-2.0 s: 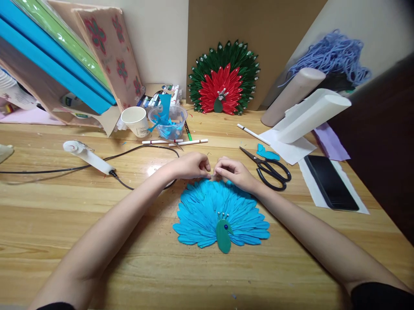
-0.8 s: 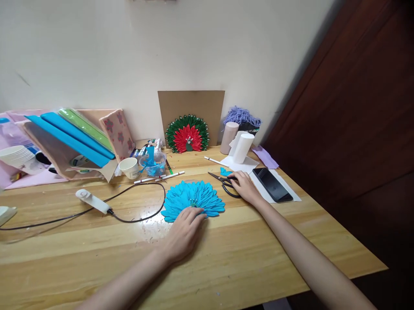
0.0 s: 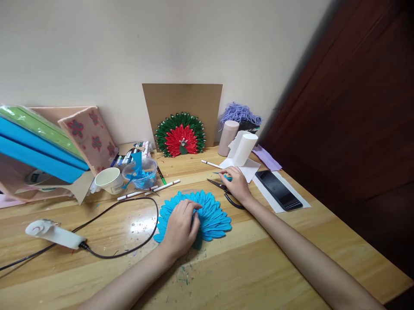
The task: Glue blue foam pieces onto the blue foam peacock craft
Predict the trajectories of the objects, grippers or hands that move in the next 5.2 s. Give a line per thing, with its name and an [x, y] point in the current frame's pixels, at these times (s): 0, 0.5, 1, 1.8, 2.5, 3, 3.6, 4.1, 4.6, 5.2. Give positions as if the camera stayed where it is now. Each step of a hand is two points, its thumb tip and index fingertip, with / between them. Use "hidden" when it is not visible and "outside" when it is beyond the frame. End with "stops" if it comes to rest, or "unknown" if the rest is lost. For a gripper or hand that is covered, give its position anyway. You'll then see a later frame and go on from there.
small blue foam feather piece: [228, 177] [197, 206] stops
left hand: [197, 214]/[202, 211] [198, 209]/[199, 214] [201, 211]/[203, 216] [201, 212]/[204, 215] [198, 207]/[196, 222] [199, 209]/[198, 214] stops
right hand: [220, 176]/[219, 177] [203, 210]/[199, 207] [203, 211]/[199, 210] [204, 210]/[203, 210] [204, 212]/[203, 212] [204, 212]/[202, 212] [204, 211]/[203, 209] [204, 210]/[204, 208] [206, 208]/[206, 208] [204, 209]/[202, 208]

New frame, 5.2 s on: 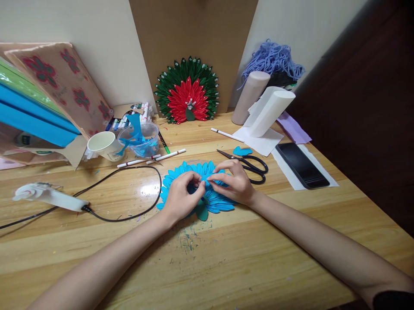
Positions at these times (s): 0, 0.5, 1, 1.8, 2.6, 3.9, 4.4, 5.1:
left hand: [204, 182]/[203, 186] [205, 182]/[207, 184] [203, 182]/[205, 186] [204, 180]/[204, 184] [202, 177]/[203, 183] [210, 185]/[211, 187] [206, 185]/[208, 191] [208, 185]/[208, 184]

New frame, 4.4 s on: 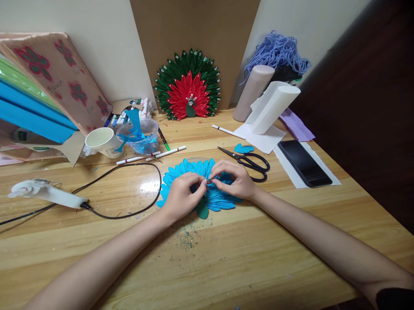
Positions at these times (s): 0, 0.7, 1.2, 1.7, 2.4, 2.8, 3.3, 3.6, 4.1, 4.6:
left hand: [207, 182]/[208, 189] [208, 182]/[209, 182] [209, 181]/[208, 183] [209, 181]/[209, 183] [207, 180]/[208, 184] [209, 182]/[209, 184] [208, 185]/[210, 182] [205, 182]/[207, 181] [205, 183]/[210, 179] [206, 179]/[206, 187]

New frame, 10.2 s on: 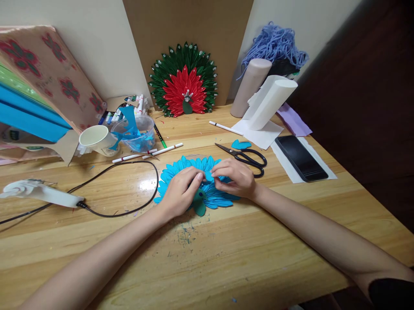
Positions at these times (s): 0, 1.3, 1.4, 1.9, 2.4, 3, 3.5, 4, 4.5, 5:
small blue foam feather piece: [208, 175] [157, 185] [130, 199] [21, 234] [27, 238] [35, 234] [36, 233] [38, 235] [36, 234] [25, 240]
white hot glue gun: [41, 192] [41, 192] [41, 192] [42, 201] [44, 224] [50, 229] [54, 224] [54, 225] [53, 223] [51, 191]
left hand: [202, 175]/[207, 182] [152, 189]/[155, 192] [123, 205]/[127, 208] [6, 243]/[31, 238] [16, 242]/[36, 243] [24, 241]/[40, 238] [25, 240]/[42, 239] [26, 239]/[43, 238] [26, 239]/[44, 237] [10, 245]/[34, 242]
right hand: [214, 178]/[212, 179] [203, 189]/[196, 188] [182, 200]/[174, 198] [55, 212]/[54, 204] [52, 235]/[68, 232] [55, 241]/[65, 235] [58, 237]/[68, 231] [56, 238]/[69, 231] [58, 235]/[65, 231] [55, 202]/[64, 199]

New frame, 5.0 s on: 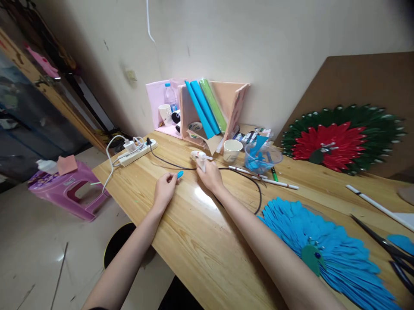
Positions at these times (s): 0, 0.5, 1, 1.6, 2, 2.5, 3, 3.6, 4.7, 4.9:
small blue foam feather piece: [180, 175] [225, 184] [317, 221] [322, 236] [324, 238] stops
left hand: [178, 173]/[179, 178] [222, 182]/[219, 191] [313, 219]/[304, 226] [315, 228]/[310, 234] [317, 229]/[310, 235] [318, 229]/[311, 237] stops
right hand: [198, 166]/[199, 167] [240, 184]/[234, 177] [349, 238]/[344, 234] [334, 243]/[334, 240] [337, 244]/[337, 243] [338, 245]/[338, 245] [338, 245]/[339, 247] [341, 245]/[343, 249] stops

